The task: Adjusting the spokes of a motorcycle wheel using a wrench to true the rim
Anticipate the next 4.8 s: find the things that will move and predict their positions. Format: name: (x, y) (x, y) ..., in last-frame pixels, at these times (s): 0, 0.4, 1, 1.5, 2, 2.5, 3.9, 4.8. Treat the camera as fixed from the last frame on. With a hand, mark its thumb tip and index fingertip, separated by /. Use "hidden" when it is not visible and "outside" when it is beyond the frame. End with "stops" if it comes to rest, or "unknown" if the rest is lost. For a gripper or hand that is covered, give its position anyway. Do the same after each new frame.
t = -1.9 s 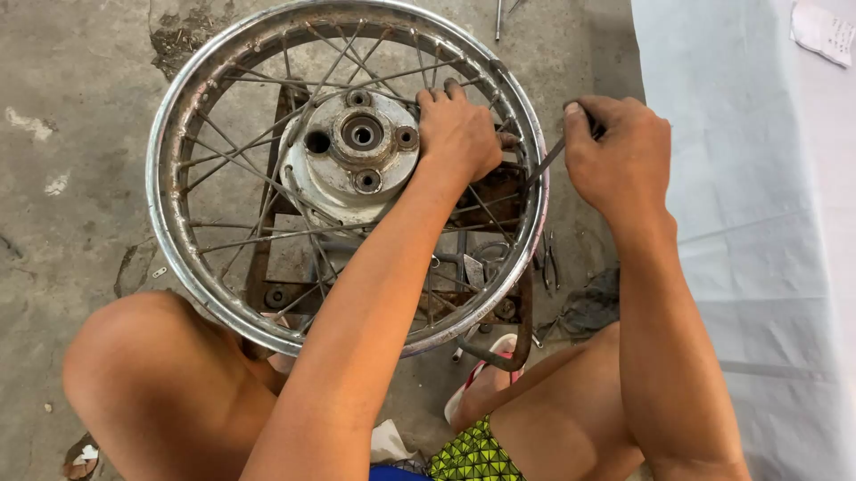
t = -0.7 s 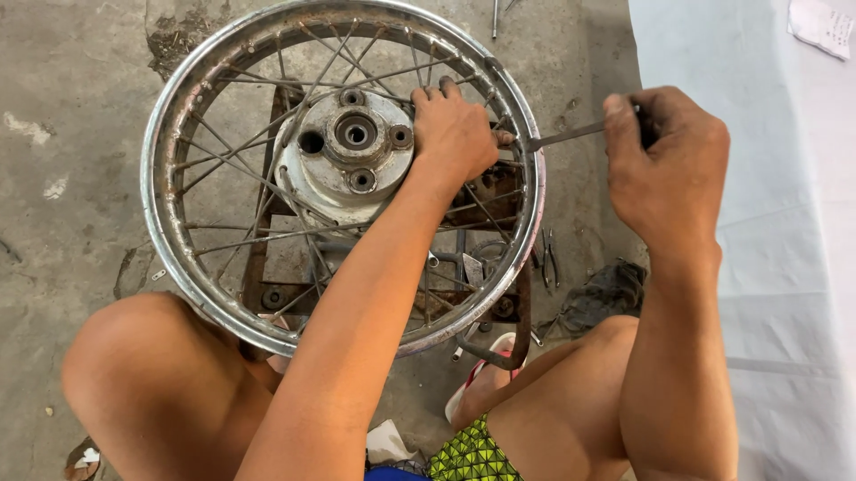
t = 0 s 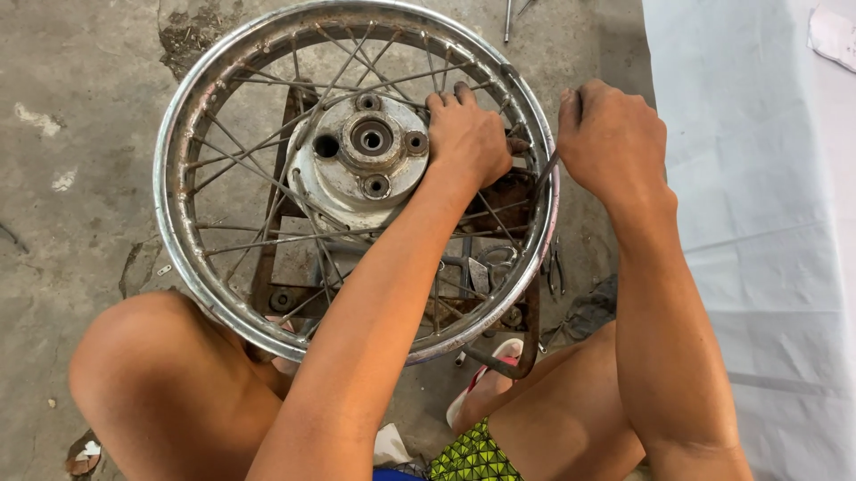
metal spoke wrench: (555, 158) (540, 134) (565, 159) (571, 184) (548, 232) (588, 153) (546, 155) (573, 227)
left hand: (499, 139)/(473, 139) (490, 144)/(467, 146) (502, 140)/(471, 141) (520, 141)/(468, 134) (519, 140)/(471, 130) (524, 143)/(473, 134) (525, 209)/(510, 192) (512, 198)/(515, 209)
right hand: (573, 97)/(588, 127) (536, 96)/(541, 85) (588, 128)/(584, 109) (600, 176)/(598, 165) (562, 268)/(559, 237) (615, 150)/(618, 133) (538, 122)/(537, 103) (579, 244)/(585, 232)

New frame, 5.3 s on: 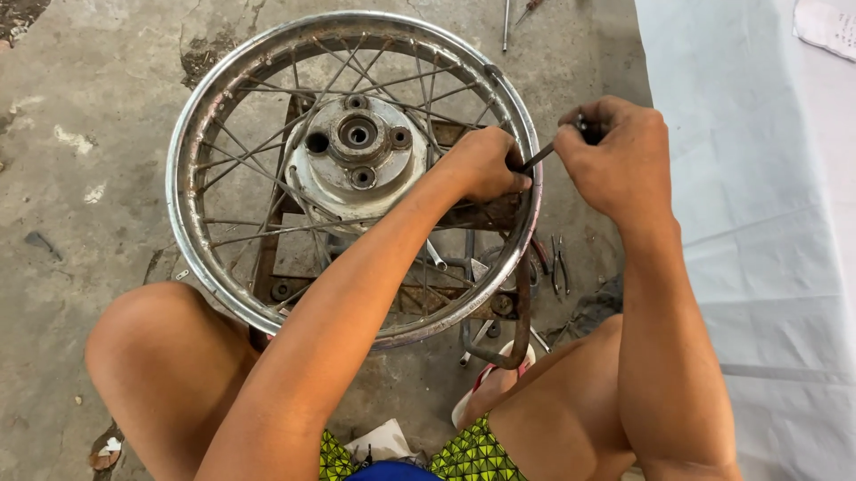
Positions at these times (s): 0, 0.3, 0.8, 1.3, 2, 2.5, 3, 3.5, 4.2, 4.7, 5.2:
metal spoke wrench: (547, 150) (534, 134) (521, 140) (540, 163) (537, 197) (533, 209) (533, 228) (524, 250) (544, 211) (532, 172) (534, 183)
left hand: (521, 183)/(516, 171) (513, 184)/(511, 173) (500, 187)/(499, 186) (505, 198)/(501, 202) (501, 215)/(500, 218) (497, 220)/(507, 216) (495, 225)/(495, 232) (494, 235)/(490, 230) (484, 228)/(497, 226) (498, 226)/(500, 223) (500, 233)/(495, 223)
right hand: (564, 134)/(564, 127) (540, 96)/(545, 88) (521, 105)/(525, 102) (557, 136)/(563, 145) (542, 188)/(554, 195) (542, 199)/(555, 206) (540, 236)/(553, 235) (521, 289)/(532, 269) (562, 214)/(567, 207) (537, 148)/(540, 139) (544, 145)/(549, 153)

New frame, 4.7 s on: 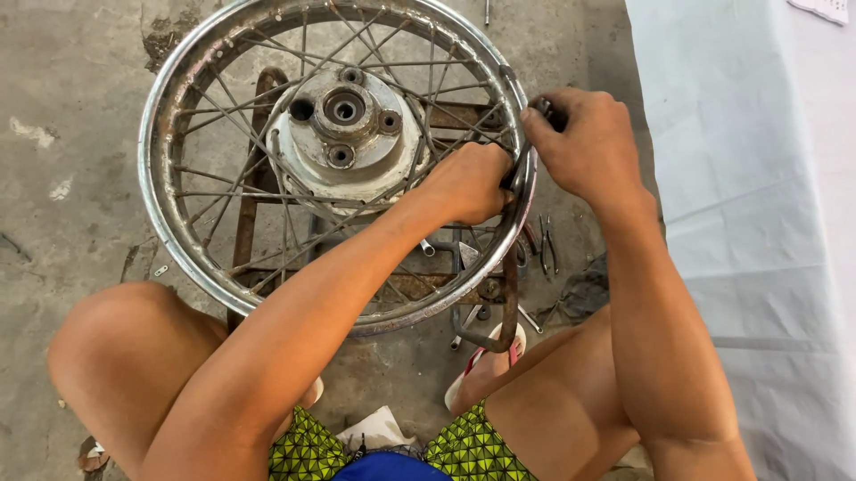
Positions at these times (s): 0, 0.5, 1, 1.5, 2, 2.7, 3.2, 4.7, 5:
metal spoke wrench: (527, 144) (530, 155) (550, 188) (518, 231) (543, 183) (520, 142) (516, 141) (544, 207) (548, 155)
left hand: (493, 202)/(496, 199) (495, 210)/(490, 200) (481, 201)/(493, 206) (482, 204)/(487, 204) (481, 197)/(503, 204) (497, 192)/(495, 194) (495, 186)/(491, 195) (489, 193)/(508, 200) (507, 200)/(517, 195)
right hand: (532, 118)/(534, 109) (539, 115)/(544, 123) (573, 198)/(574, 164) (519, 277)/(532, 262) (566, 179)/(577, 158) (517, 107)/(519, 82) (507, 115)/(509, 97) (562, 226)/(566, 204) (559, 141)/(562, 127)

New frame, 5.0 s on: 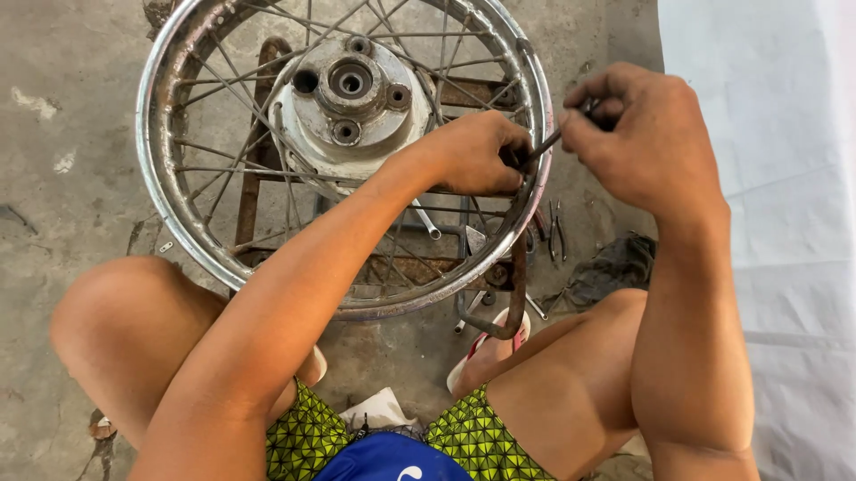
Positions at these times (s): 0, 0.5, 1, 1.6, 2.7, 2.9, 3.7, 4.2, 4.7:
metal spoke wrench: (554, 138) (529, 116) (529, 123) (548, 187) (529, 120) (529, 132) (571, 150) (552, 194) (560, 195)
left hand: (510, 185)/(520, 181) (512, 173)/(501, 175) (501, 176)/(497, 183) (494, 183)/(514, 190) (505, 166)/(501, 162) (504, 167)/(499, 163) (518, 175)/(516, 136) (462, 312)/(450, 266) (416, 307)/(420, 236)
right hand: (566, 122)/(569, 108) (529, 87)/(531, 65) (528, 89)/(543, 78) (567, 198)/(582, 175) (533, 87)/(540, 72) (527, 100)/(527, 82) (577, 134)/(601, 134) (572, 174)/(587, 187) (578, 175)/(596, 190)

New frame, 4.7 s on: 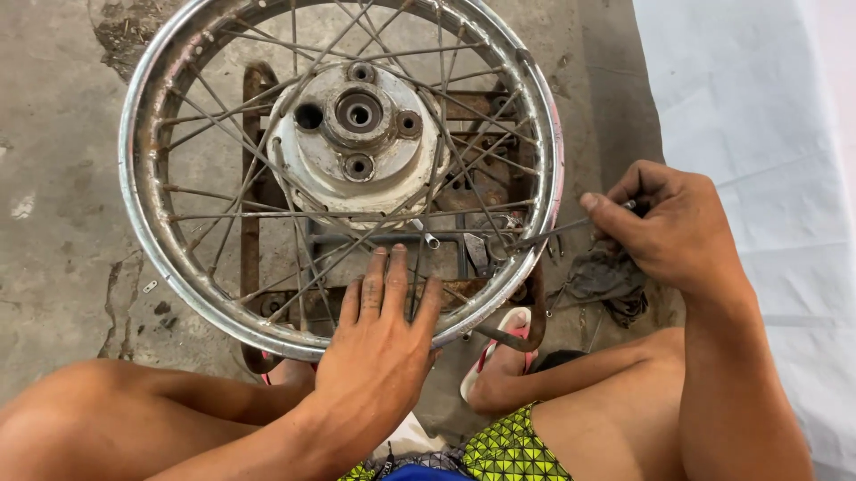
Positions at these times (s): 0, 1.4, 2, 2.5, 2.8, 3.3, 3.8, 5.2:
metal spoke wrench: (572, 224) (547, 231) (473, 299) (536, 259) (556, 231) (560, 228) (561, 223) (480, 279)
left hand: (430, 349)/(429, 276) (410, 331)/(435, 271) (425, 319)/(440, 270) (411, 338)/(430, 272) (410, 339)/(431, 271) (410, 348)/(440, 273) (458, 352)/(426, 261) (420, 337)/(427, 273)
right hand: (591, 204)/(610, 219) (612, 178)/(579, 189) (450, 324)/(454, 316) (632, 220)/(615, 242) (637, 175)/(614, 205) (618, 184)/(586, 199) (607, 187)/(592, 205) (459, 294)/(480, 310)

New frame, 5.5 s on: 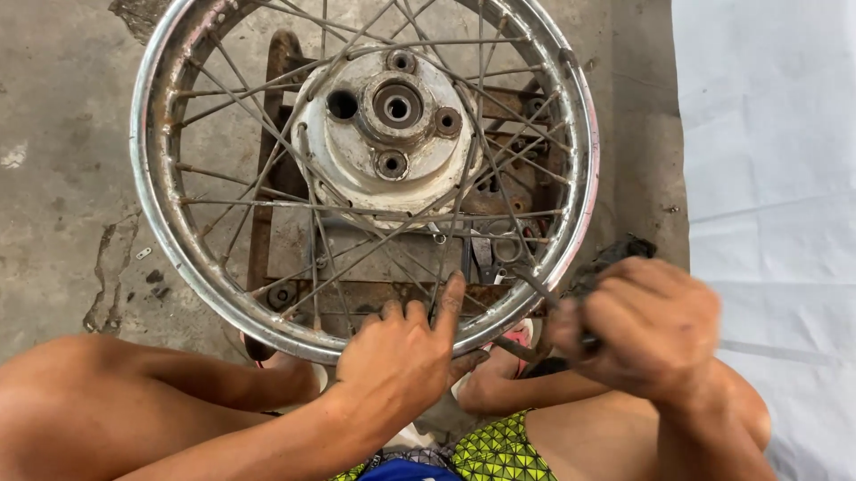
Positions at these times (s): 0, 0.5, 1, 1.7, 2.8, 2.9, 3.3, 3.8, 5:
metal spoke wrench: (546, 294) (605, 252) (604, 249) (602, 244) (520, 285) (526, 284) (589, 263) (593, 255) (586, 257)
left hand: (472, 348)/(450, 272) (484, 352)/(450, 271) (482, 352)/(452, 272) (477, 351)/(454, 268) (435, 331)/(451, 268) (435, 336)/(450, 268) (482, 348)/(451, 268) (482, 349)/(453, 270) (437, 334)/(453, 269)
right hand: (577, 293)/(604, 341) (658, 231)/(669, 264) (654, 230)/(663, 254) (649, 217)/(656, 249) (492, 305)/(518, 319) (493, 306)/(521, 322) (626, 256)/(650, 301) (639, 243)/(651, 273) (624, 233)/(631, 267)

